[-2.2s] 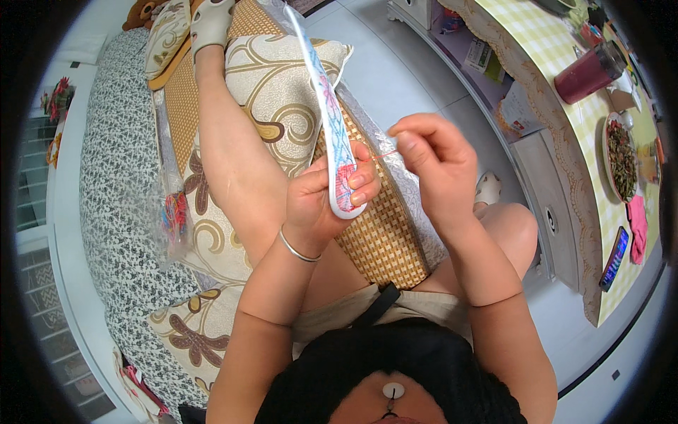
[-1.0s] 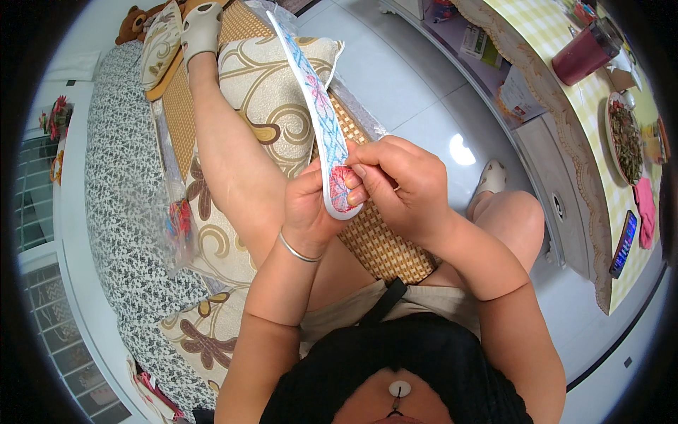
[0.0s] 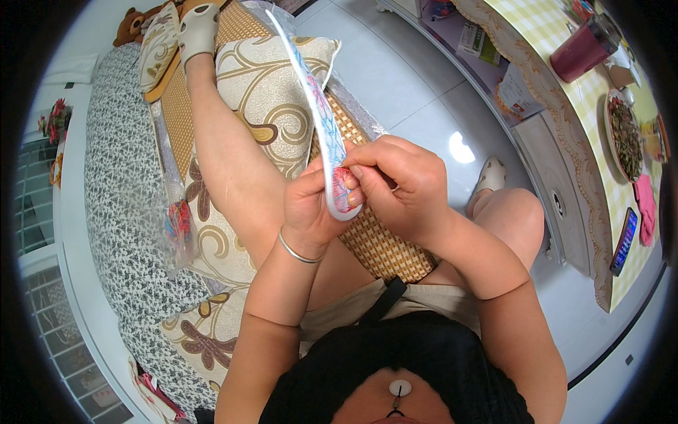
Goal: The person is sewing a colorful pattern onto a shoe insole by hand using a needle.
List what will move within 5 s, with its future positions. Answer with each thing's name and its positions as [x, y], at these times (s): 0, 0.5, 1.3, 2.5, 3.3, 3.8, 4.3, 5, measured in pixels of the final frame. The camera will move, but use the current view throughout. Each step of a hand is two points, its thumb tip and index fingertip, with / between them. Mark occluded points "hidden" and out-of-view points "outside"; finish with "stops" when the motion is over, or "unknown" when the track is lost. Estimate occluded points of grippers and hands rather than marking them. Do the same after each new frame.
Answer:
colorful embroidered shoe insole: [317, 98] [299, 91] [309, 88] [300, 87] [308, 87] [279, 97] [286, 99] [312, 99]
sewing needle with red thread: [342, 166] [347, 159] [354, 148] [356, 146] [352, 149] hidden hidden [346, 164]
left hand: [329, 161]/[350, 149] [341, 162]/[339, 137] [345, 158]/[337, 135] [338, 155]/[329, 139] [345, 159]/[333, 147] [326, 150]/[325, 139] [330, 152]/[336, 138] [329, 158]/[357, 144]
right hand: [360, 168]/[354, 163] [362, 155]/[359, 152] [365, 149]/[364, 141] [372, 156]/[366, 146] [366, 163]/[366, 151] [372, 136]/[372, 135] [370, 130]/[362, 139] [366, 168]/[359, 155]

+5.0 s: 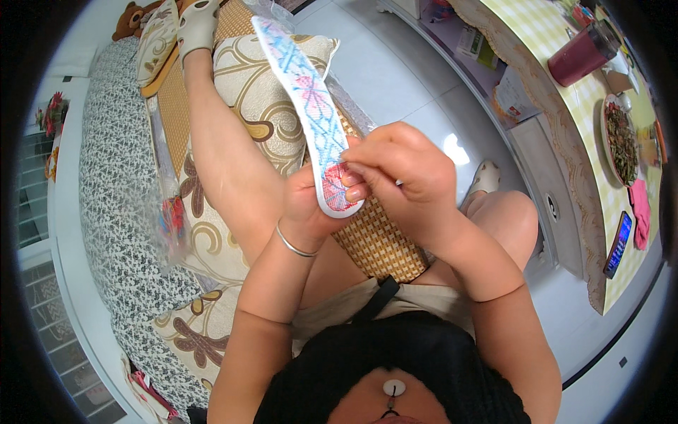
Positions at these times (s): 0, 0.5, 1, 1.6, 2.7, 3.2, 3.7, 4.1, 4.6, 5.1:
colorful embroidered shoe insole: [310, 96] [304, 95] [318, 100] [292, 91] [291, 91] [291, 91] [292, 91] [314, 94] [298, 95] [278, 103]
sewing needle with red thread: [343, 162] [332, 170] [340, 172] hidden [355, 144] [353, 143] [352, 144] [353, 147] hidden hidden
left hand: [326, 156]/[354, 142] [320, 158]/[350, 141] [328, 153]/[345, 143] [335, 154]/[333, 134] [335, 150]/[329, 137] [334, 151]/[325, 137] [336, 152]/[326, 138] [342, 159]/[331, 147] [338, 154]/[326, 148] [326, 145]/[326, 132]
right hand: [363, 166]/[356, 153] [349, 175]/[344, 165] [353, 170]/[348, 163] [362, 143]/[359, 134] [374, 151]/[366, 141] [370, 147]/[361, 140] [369, 151]/[362, 141] [366, 163]/[364, 153] [368, 152]/[369, 145] [365, 139]/[360, 140]

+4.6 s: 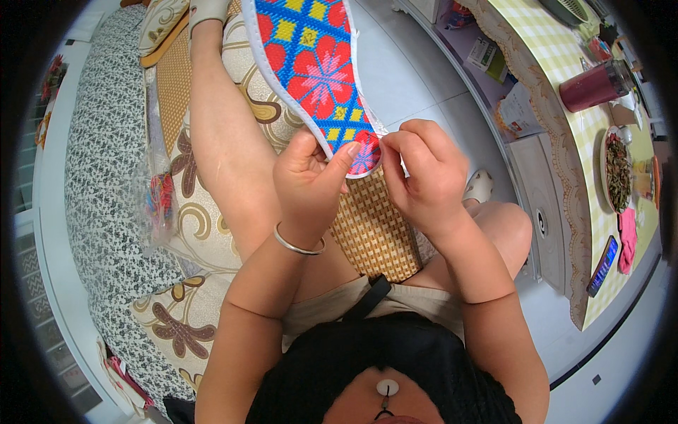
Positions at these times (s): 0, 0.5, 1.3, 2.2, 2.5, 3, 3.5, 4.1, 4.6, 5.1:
colorful embroidered shoe insole: [322, 78] [299, 83] [301, 77] [310, 82] [311, 81] [311, 64] [322, 74] [325, 76] [314, 74] [314, 75]
sewing needle with red thread: hidden hidden [380, 141] [354, 161] [355, 162] [366, 151] [365, 149] [364, 146] [399, 135] [375, 140]
left hand: [355, 146]/[344, 137] [344, 135]/[345, 122] [343, 139]/[351, 125] [332, 143]/[361, 132] [333, 145]/[361, 131] [340, 143]/[351, 131] [348, 145]/[346, 126] [347, 147]/[344, 125] [345, 143]/[338, 128] [343, 142]/[336, 128]
right hand: [387, 148]/[392, 141] [386, 134]/[380, 135] [396, 123]/[385, 132] [373, 177]/[364, 167] [374, 175]/[364, 165] [383, 154]/[377, 147] [379, 140]/[371, 133] [376, 148]/[378, 138] [410, 128]/[403, 125] [395, 154]/[388, 141]

